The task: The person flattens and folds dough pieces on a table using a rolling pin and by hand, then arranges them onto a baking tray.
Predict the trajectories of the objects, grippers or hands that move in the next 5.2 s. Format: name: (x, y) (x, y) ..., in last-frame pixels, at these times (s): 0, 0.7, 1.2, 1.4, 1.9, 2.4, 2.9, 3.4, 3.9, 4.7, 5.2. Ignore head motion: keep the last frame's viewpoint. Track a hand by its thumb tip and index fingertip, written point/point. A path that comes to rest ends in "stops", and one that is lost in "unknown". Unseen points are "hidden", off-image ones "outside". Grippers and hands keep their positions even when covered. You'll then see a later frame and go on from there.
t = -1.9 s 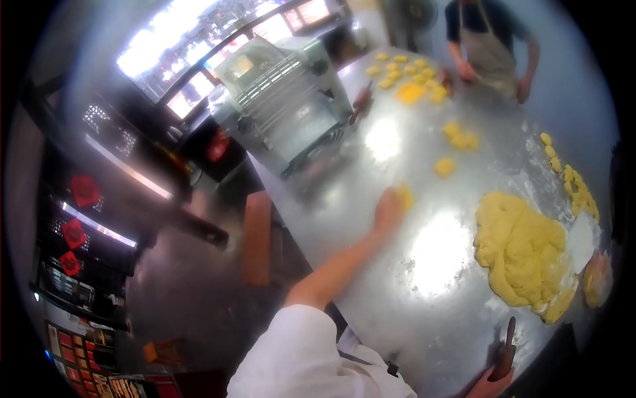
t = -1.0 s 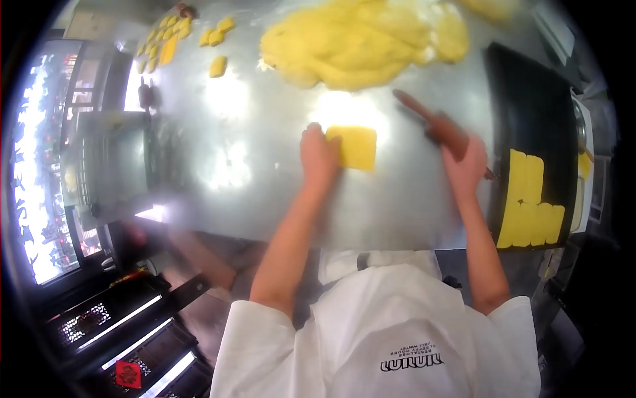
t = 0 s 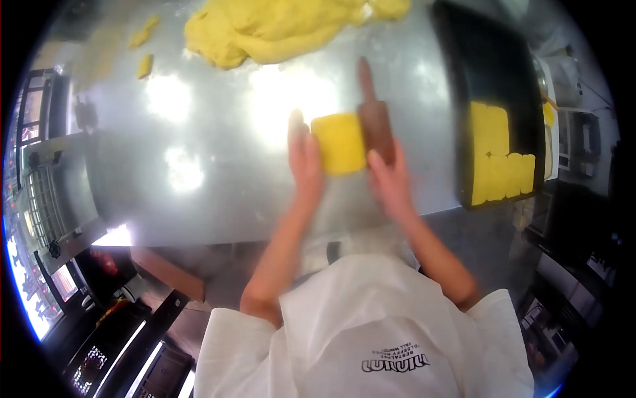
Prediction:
wooden rolling pin: (377, 129) (396, 115) (337, 130) (347, 149) (363, 127) (409, 89) (406, 89) (403, 91) (402, 92) (360, 177) (363, 168)
flat yellow dough sheet: (338, 143) (346, 145) (342, 145) (342, 145) (342, 145) (349, 146) (365, 156) (358, 162) (338, 157) (350, 158) (350, 158)
left hand: (311, 136)/(296, 114) (343, 141)/(318, 114) (295, 127)/(287, 144) (294, 147)/(289, 164) (296, 116)/(291, 121) (339, 127)/(331, 118) (361, 195)/(370, 181) (350, 144)/(348, 124) (392, 156)/(362, 120) (309, 178)/(304, 192) (305, 163)/(303, 176)
right hand: (372, 152)/(384, 136) (402, 142)/(419, 112) (359, 131)/(364, 97) (359, 159)/(363, 114) (382, 111)/(385, 101) (428, 101)/(431, 96) (425, 101)/(428, 95) (421, 104)/(426, 96) (415, 109)/(423, 97) (374, 182)/(371, 142) (378, 177)/(380, 138)

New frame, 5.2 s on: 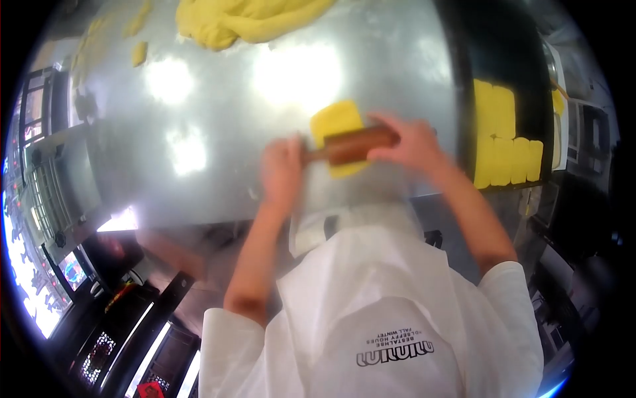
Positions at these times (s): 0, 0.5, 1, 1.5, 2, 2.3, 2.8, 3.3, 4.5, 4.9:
wooden rolling pin: (359, 145) (400, 88) stops
flat yellow dough sheet: (340, 136) (347, 140) (341, 141) (344, 141) (373, 146) (444, 154) (522, 152) (539, 122) stops
left hand: (297, 140)/(296, 154) (321, 121)/(309, 121) (312, 116)/(307, 110) (327, 118)/(324, 107) (362, 153)/(358, 142) (432, 187)/(446, 175) (511, 119)/(504, 121) (540, 105)/(536, 101) (527, 100)/(527, 92) (525, 109)/(532, 103)
right hand: (371, 154)/(375, 114) (419, 115)/(431, 92) (356, 120)/(345, 117) (405, 127)/(397, 123) (396, 155)/(374, 156) (451, 159)/(434, 148) (529, 156)/(519, 145) (537, 134)/(531, 136) (537, 135)/(535, 142) (538, 135)/(536, 142)

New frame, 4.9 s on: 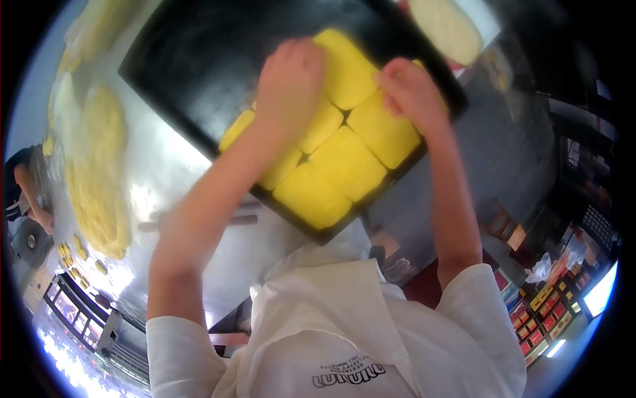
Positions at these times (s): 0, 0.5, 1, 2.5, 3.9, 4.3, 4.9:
left hand: (316, 71)/(320, 48) (348, 138)/(352, 101) (345, 138)/(346, 98) (343, 103)/(323, 60) (342, 97)/(338, 59) (346, 138)/(351, 105) (366, 136)/(361, 96)
right hand: (377, 76)/(385, 83) (377, 80)/(386, 83) (372, 64)/(374, 50) (326, 34)/(329, 24) (363, 21)/(361, 15) (380, 63)/(374, 55) (375, 76)/(373, 64)

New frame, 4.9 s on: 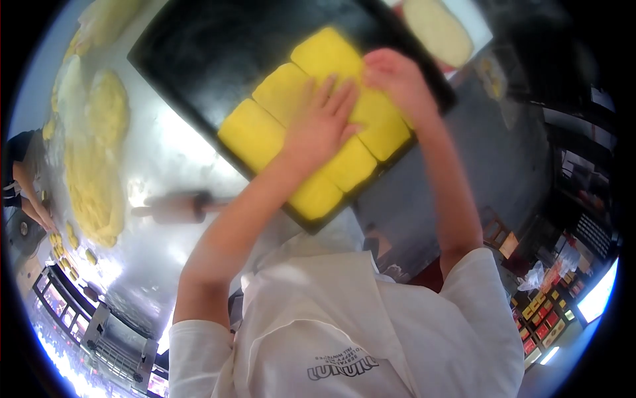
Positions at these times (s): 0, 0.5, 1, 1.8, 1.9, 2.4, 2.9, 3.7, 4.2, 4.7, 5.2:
wooden rolling pin: (180, 208) (180, 208) (180, 208) (160, 200) (162, 198) (166, 189) (149, 183) (201, 199) (221, 195) (211, 189) (201, 182)
small yellow dough piece: (90, 257) (90, 257) (90, 257) (90, 257) (90, 257) (91, 259) (133, 248) (172, 238) stops
left hand: (358, 126)/(354, 88) (288, 182)/(295, 163) (211, 256)/(198, 242) (116, 279)/(111, 279) (101, 270)/(99, 270) (88, 259)/(91, 263) (134, 258)/(126, 255) (102, 196)/(81, 188) (84, 72)/(72, 77) unknown
right hand: (368, 70)/(366, 60) (364, 69)/(358, 66) (206, 175)/(194, 152) (168, 210)/(144, 195) (169, 206)/(144, 192) (175, 198)/(149, 182) (153, 199)/(145, 174) (212, 220)/(205, 190) (226, 210)/(220, 181) unknown

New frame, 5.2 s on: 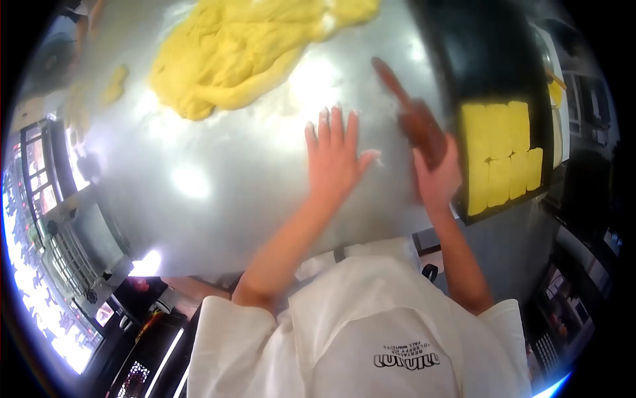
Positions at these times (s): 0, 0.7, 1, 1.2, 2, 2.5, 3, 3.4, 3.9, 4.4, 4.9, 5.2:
wooden rolling pin: (423, 131) (424, 134) (423, 137) (413, 145) (356, 154) (324, 194) (323, 181) (344, 181) (399, 146) (392, 159) (332, 218) (320, 167)
small yellow dough piece: (332, 160) (339, 163) (329, 177) (322, 187) (304, 225) (304, 225) (304, 225) (304, 225) (329, 217) (342, 209) (316, 209) (316, 209)
left hand: (373, 151)/(352, 113) (326, 158)/(311, 148) (292, 150)/(289, 136) (324, 191)/(320, 179) (296, 189)/(277, 167) (273, 185)/(269, 198) (273, 183)/(271, 197) (277, 176)/(274, 185) (334, 208)/(319, 202) (361, 200)/(324, 170) (275, 204)/(276, 205) (273, 154)/(266, 166)
right hand: (419, 152)/(446, 133) (425, 158)/(447, 137) (425, 163)/(448, 140) (414, 170)/(438, 145) (365, 181)/(378, 142) (331, 197)/(329, 153) (333, 188)/(336, 147) (360, 164)/(368, 143) (415, 161)/(424, 144) (394, 180)/(417, 150) (349, 221)/(353, 184) (332, 148)/(344, 138)

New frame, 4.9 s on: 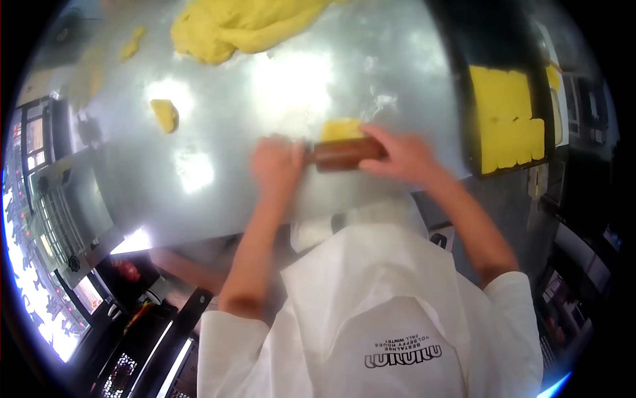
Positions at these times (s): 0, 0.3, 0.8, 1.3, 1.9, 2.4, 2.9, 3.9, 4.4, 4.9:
wooden rolling pin: (349, 154) (336, 105) (343, 146) (430, 94) (448, 95) (426, 91) (426, 86) (362, 94) (373, 119) (417, 66)
small yellow dough piece: (342, 134) (342, 134) (342, 134) (346, 127) (398, 78) (377, 128) (392, 122) (366, 122) stops
left hand: (288, 138)/(288, 142) (289, 90)/(280, 106) (298, 136)/(290, 148) (338, 107)/(326, 93) (378, 102)/(381, 96) (365, 115)/(366, 88) (397, 114)/(382, 76) (324, 83)/(312, 106) (321, 113)/(313, 124) (361, 111)/(352, 101)
right hand: (368, 157)/(370, 120) (350, 82)/(360, 80) (355, 140)/(364, 114) (446, 103)/(447, 101) (457, 110)/(455, 110) (440, 103)/(440, 100) (433, 105)/(444, 85) (383, 68)/(389, 69) (389, 104)/(394, 88) (440, 74)/(438, 72)

